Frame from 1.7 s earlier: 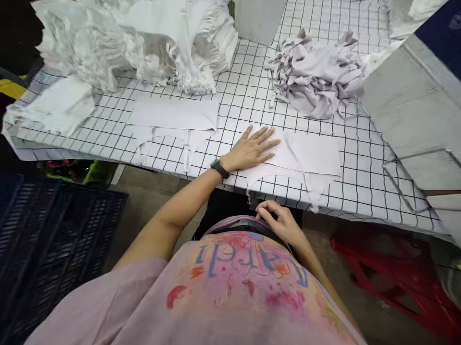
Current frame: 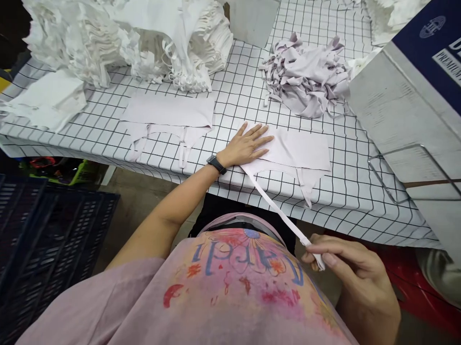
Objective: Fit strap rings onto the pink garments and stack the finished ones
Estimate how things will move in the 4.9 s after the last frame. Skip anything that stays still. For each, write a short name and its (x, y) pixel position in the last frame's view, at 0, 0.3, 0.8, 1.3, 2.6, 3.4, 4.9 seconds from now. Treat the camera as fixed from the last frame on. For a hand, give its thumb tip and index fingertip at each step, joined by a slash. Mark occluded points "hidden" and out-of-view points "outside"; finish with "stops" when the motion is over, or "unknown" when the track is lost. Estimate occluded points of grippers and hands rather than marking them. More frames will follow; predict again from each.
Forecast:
pale pink strappy garment: (285, 154) (285, 152) (288, 152) (284, 148) (283, 150) (282, 145) (280, 145)
left hand: (267, 151)/(274, 137) (268, 150)/(274, 137) (267, 150)/(273, 136) (291, 193)/(288, 192) (256, 157)/(255, 158) (266, 153)/(261, 155) (264, 157)/(257, 160)
right hand: (322, 250)/(309, 251) (325, 256)/(315, 254) (312, 219)/(307, 219) (286, 191)/(282, 198) (269, 168)/(267, 176) (264, 151)/(262, 159) (258, 154)/(267, 166)

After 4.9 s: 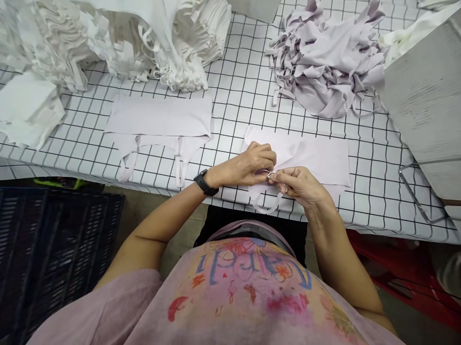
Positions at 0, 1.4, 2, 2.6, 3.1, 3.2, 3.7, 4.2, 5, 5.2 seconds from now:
left hand: (275, 177)/(266, 178) (266, 171)/(264, 179) stops

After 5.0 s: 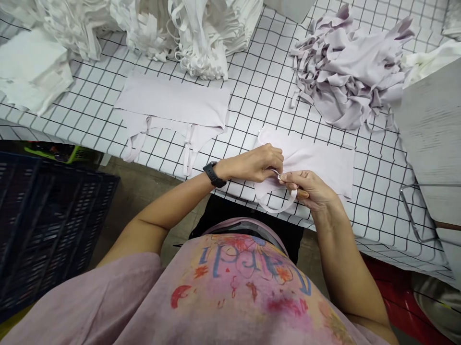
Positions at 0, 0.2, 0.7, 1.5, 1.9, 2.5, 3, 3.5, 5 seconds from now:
left hand: (274, 172)/(276, 183) (275, 171)/(278, 181) (278, 168)/(282, 175) (274, 171)/(276, 180) (273, 171)/(277, 180) (271, 170)/(279, 179) (276, 171)/(281, 177) (276, 170)/(279, 177) (247, 163)/(261, 162)
right hand: (278, 177)/(284, 185) (280, 177)/(290, 186) (279, 178)/(286, 187) (278, 179)/(290, 192) (278, 178)/(283, 187) (280, 178)/(290, 186) (285, 178)/(284, 182) (284, 175)/(287, 184) (346, 171)/(345, 168)

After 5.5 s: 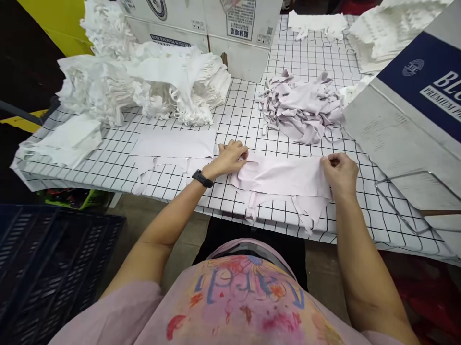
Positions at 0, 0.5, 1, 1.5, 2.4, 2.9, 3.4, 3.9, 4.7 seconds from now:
pale pink strappy garment: (282, 180) (283, 178) (284, 175) (283, 175) (286, 176) (283, 174) (281, 172) (284, 171) (325, 153)
left hand: (244, 160)/(244, 161) (244, 152)/(244, 155) (263, 194)/(256, 192) (251, 222)/(249, 224) (256, 187)/(262, 180) (247, 167)/(240, 152) (245, 148)/(241, 147) (249, 151)/(246, 144) (244, 114)/(228, 109)
right hand: (322, 159)/(325, 161) (326, 158)/(329, 159) (328, 170)/(333, 165) (311, 225)/(312, 229) (308, 189)/(305, 175) (329, 176)/(334, 169) (331, 160)/(332, 162) (332, 160)/(333, 158) (460, 149)/(452, 135)

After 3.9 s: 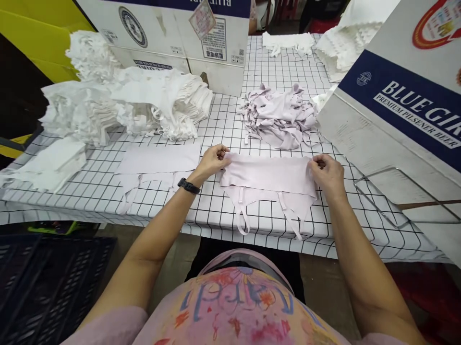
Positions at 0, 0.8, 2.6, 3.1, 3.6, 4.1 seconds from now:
pale pink strappy garment: (268, 178) (288, 163) (140, 198) (164, 169) (165, 165) (170, 165)
left hand: (232, 162)/(230, 155) (210, 133)/(196, 129) (76, 179)/(73, 183) (126, 151)/(124, 153) (129, 150)/(129, 152) (129, 153)/(129, 155)
right hand: (312, 164)/(312, 163) (401, 151)/(391, 140) (172, 175)/(181, 172) (191, 148)/(194, 151) (194, 146)/(195, 152) (195, 147)/(197, 148)

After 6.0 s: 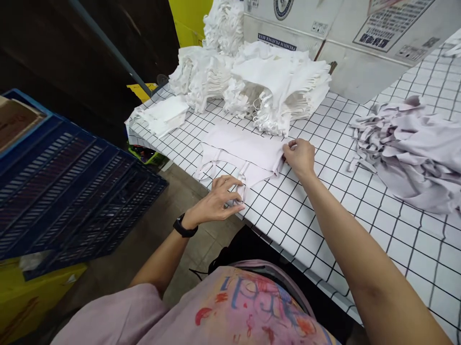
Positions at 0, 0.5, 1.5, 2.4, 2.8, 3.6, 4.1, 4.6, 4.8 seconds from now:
left hand: (243, 208)/(239, 205) (226, 201)/(227, 201) (196, 176)/(197, 171) (189, 185)/(197, 178) (210, 165)/(215, 160) (222, 154)/(221, 143) (253, 169)/(256, 162) (412, 159)/(406, 148) (420, 152)/(413, 151)

